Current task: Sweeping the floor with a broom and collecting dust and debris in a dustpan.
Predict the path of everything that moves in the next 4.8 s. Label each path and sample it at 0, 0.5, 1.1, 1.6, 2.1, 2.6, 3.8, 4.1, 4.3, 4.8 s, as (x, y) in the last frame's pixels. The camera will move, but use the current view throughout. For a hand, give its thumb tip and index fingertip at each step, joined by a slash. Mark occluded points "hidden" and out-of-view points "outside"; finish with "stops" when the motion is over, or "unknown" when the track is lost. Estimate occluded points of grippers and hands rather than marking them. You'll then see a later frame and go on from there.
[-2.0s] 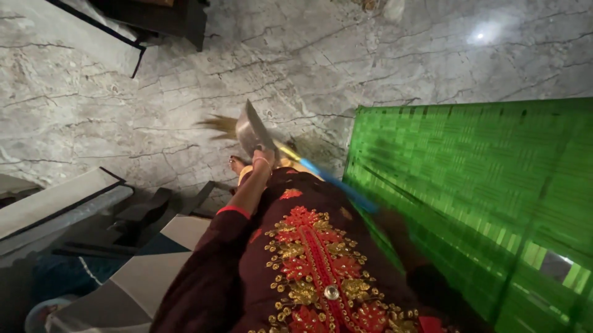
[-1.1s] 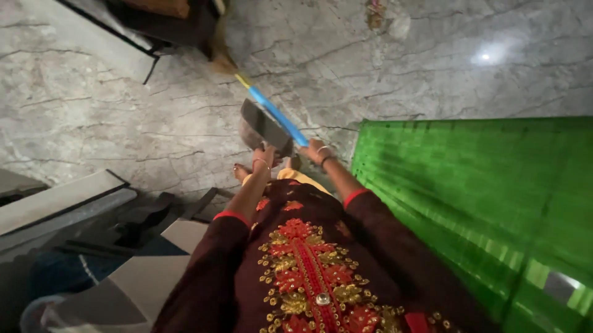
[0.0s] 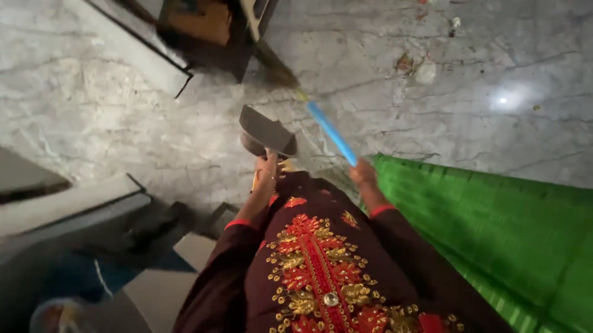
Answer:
grass broom with blue handle: (309, 105) (379, 29) (388, 41) outside outside (511, 17) (522, 85) (424, 42) (393, 61) (499, 111)
grey plastic dustpan: (266, 134) (288, 65) (293, 49) (341, 3) (319, 28) (365, 20) (393, 41) (372, 55) (352, 57) (385, 52)
crumpled translucent plastic bag: (425, 72) (425, 72) (425, 72) (425, 72) (425, 72) (425, 72) (425, 72) (425, 72) (425, 72) (573, 91)
left hand: (273, 147)/(275, 156) (289, 86)/(288, 92) (297, 69)/(292, 72) (352, 27)/(344, 31) (329, 49)/(326, 52) (364, 46)/(358, 47) (384, 59)/(379, 66) (376, 71)/(369, 79) (371, 77)/(364, 83) (380, 70)/(372, 75)
right hand: (349, 166)/(356, 163) (347, 108)/(356, 120) (372, 98)/(370, 109) (355, 55)/(361, 62) (393, 28)/(391, 36) (437, 61)/(442, 71) (457, 131)/(460, 140) (407, 123)/(411, 125) (387, 140)/(395, 137) (433, 145)/(437, 152)

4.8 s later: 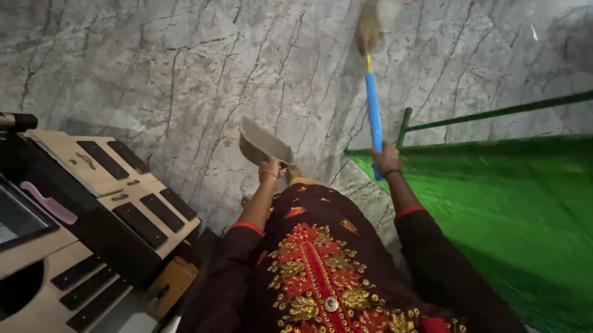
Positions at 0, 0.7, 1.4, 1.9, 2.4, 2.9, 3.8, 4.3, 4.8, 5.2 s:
grass broom with blue handle: (370, 78) (325, 166) (225, 129) (172, 120) (183, 133) (183, 109) (206, 6) outside (76, 91) (87, 7)
grey plastic dustpan: (264, 145) (273, 165) (232, 157) (198, 173) (147, 166) (167, 145) (160, 107) (140, 86) (102, 115) (95, 86)
crumpled translucent plastic bag: (388, 11) hidden hidden outside stops
left hand: (278, 158)/(279, 164) (284, 172)/(286, 181) (254, 162)/(259, 168) (213, 168)/(221, 171) (172, 159)/(179, 163) (176, 149)/(187, 150) (169, 107)/(186, 115) (149, 93)/(167, 100) (118, 112)/(118, 120) (112, 90)/(117, 101)
right hand: (371, 151)/(378, 148) (393, 218)/(393, 215) (316, 166)/(316, 158) (243, 134)/(251, 128) (250, 81)/(246, 68) (217, 66)/(216, 58) (271, 41)/(288, 39) (174, 41)/(183, 36) (136, 53)/(145, 49) (161, 44)/(181, 48)

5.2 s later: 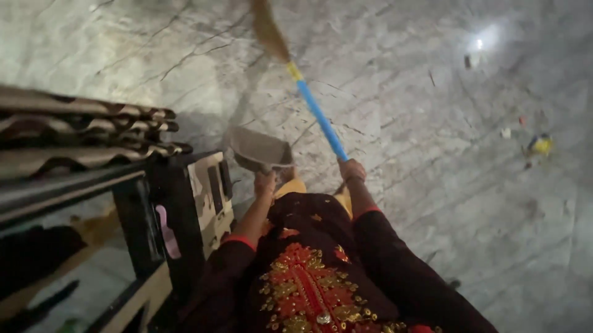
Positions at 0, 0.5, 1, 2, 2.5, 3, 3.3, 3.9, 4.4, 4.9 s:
grass broom with blue handle: (301, 84) (466, 116) (353, 115) (537, 170) (457, 137) (543, 155) (495, 196) (299, 215) (399, 208) (570, 201)
grey plastic dustpan: (260, 151) (308, 141) (322, 129) (418, 152) (426, 155) (492, 134) (473, 153) (348, 167) (455, 166) (567, 161)
left hand: (274, 168)/(267, 170) (306, 164)/(303, 168) (317, 154)/(313, 158) (404, 169)/(398, 170) (429, 162)/(420, 166) (485, 137)/(465, 138) (457, 154)/(450, 148) (346, 145)/(344, 143) (440, 139)/(443, 141) (539, 140)/(541, 137)
right hand: (338, 157)/(348, 164) (434, 170)/(432, 184) (361, 207)/(363, 210) (485, 221)/(477, 232) (414, 202)/(409, 204) (447, 184)/(439, 190) (403, 181)/(400, 190) (312, 146)/(304, 138) (382, 138)/(378, 141) (501, 144)/(491, 160)

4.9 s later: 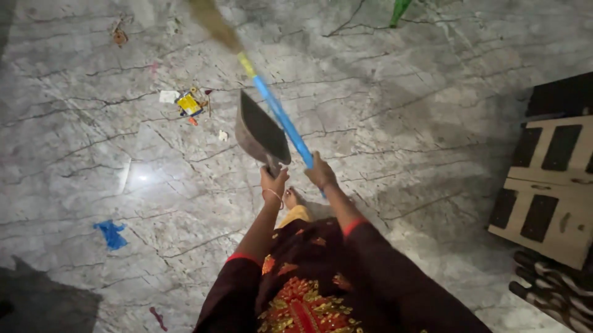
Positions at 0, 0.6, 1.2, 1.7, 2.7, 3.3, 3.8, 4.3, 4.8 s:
grass broom with blue handle: (257, 81) (329, 67) (384, 41) (282, 65) (236, 103) (322, 143) (259, 102) (252, 112) (261, 65)
grey plastic dustpan: (260, 132) (309, 120) (325, 93) (288, 108) (254, 161) (301, 155) (245, 170) (258, 153) (244, 143)
left hand: (286, 168)/(275, 165) (329, 151)/(318, 146) (343, 126)/(333, 122) (320, 137)/(304, 134) (285, 177)/(274, 178) (319, 170)/(315, 171) (275, 182)/(263, 187) (282, 162)/(277, 164) (266, 130)/(265, 137)
right hand: (306, 170)/(313, 154) (356, 142)/(365, 134) (383, 103)/(392, 105) (341, 140)/(345, 126) (299, 166)/(304, 164) (345, 209)/(350, 210) (322, 175)/(327, 160) (295, 151)/(298, 149) (309, 86)/(313, 82)

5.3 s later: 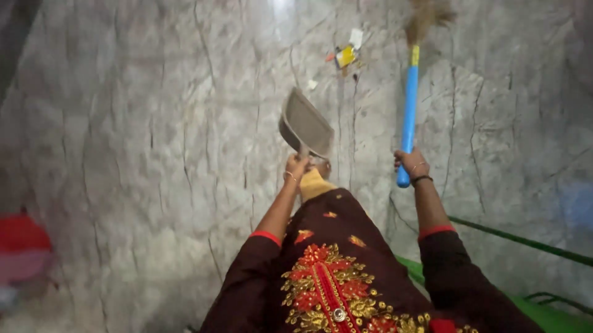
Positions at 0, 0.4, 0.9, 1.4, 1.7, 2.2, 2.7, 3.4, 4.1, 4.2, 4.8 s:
grass broom with blue handle: (413, 70) (256, 177) (279, 263) (386, 125) (486, 72) (382, 140) (373, 214) (481, 87) (295, 267) (278, 261) (289, 124)
grey plastic dustpan: (305, 126) (267, 206) (294, 274) (396, 170) (448, 128) (382, 180) (364, 227) (437, 156) (318, 265) (306, 262) (253, 237)
left hand: (309, 156)/(305, 154) (288, 216)/(282, 216) (305, 258)/(309, 259) (418, 182)/(408, 181) (463, 160)/(449, 155) (410, 192)/(402, 192) (390, 216)/(393, 222) (451, 186)/(435, 183) (320, 257)/(327, 257) (315, 261)/(320, 258) (290, 248)/(283, 248)
right hand: (395, 153)/(398, 152) (335, 229)/(337, 217) (346, 263)/(348, 256) (429, 176)/(433, 186) (480, 123)/(478, 130) (449, 203)/(445, 196) (446, 233)/(444, 228) (490, 181)/(505, 170) (358, 241)/(348, 232) (334, 237)/(332, 231) (326, 157)/(333, 160)

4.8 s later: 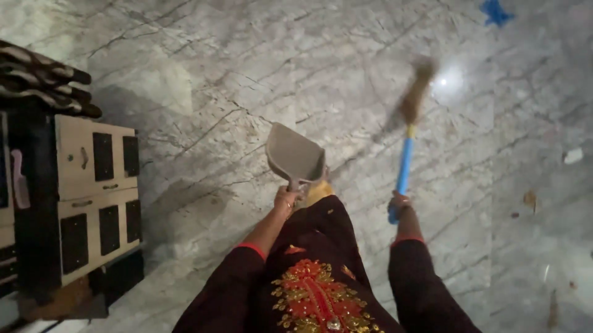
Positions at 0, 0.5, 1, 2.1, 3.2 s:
grass broom with blue handle: (409, 141) (399, 78) outside outside outside
grey plastic dustpan: (295, 155) (277, 106) (218, 98) (196, 37) outside
left hand: (303, 195)/(296, 189) (292, 123)/(291, 126) (232, 94)/(237, 100) (219, 29)/(226, 36) outside
right hand: (393, 188)/(391, 196) (394, 115)/(393, 121) (290, 72)/(296, 77) (219, 22)/(229, 34) outside

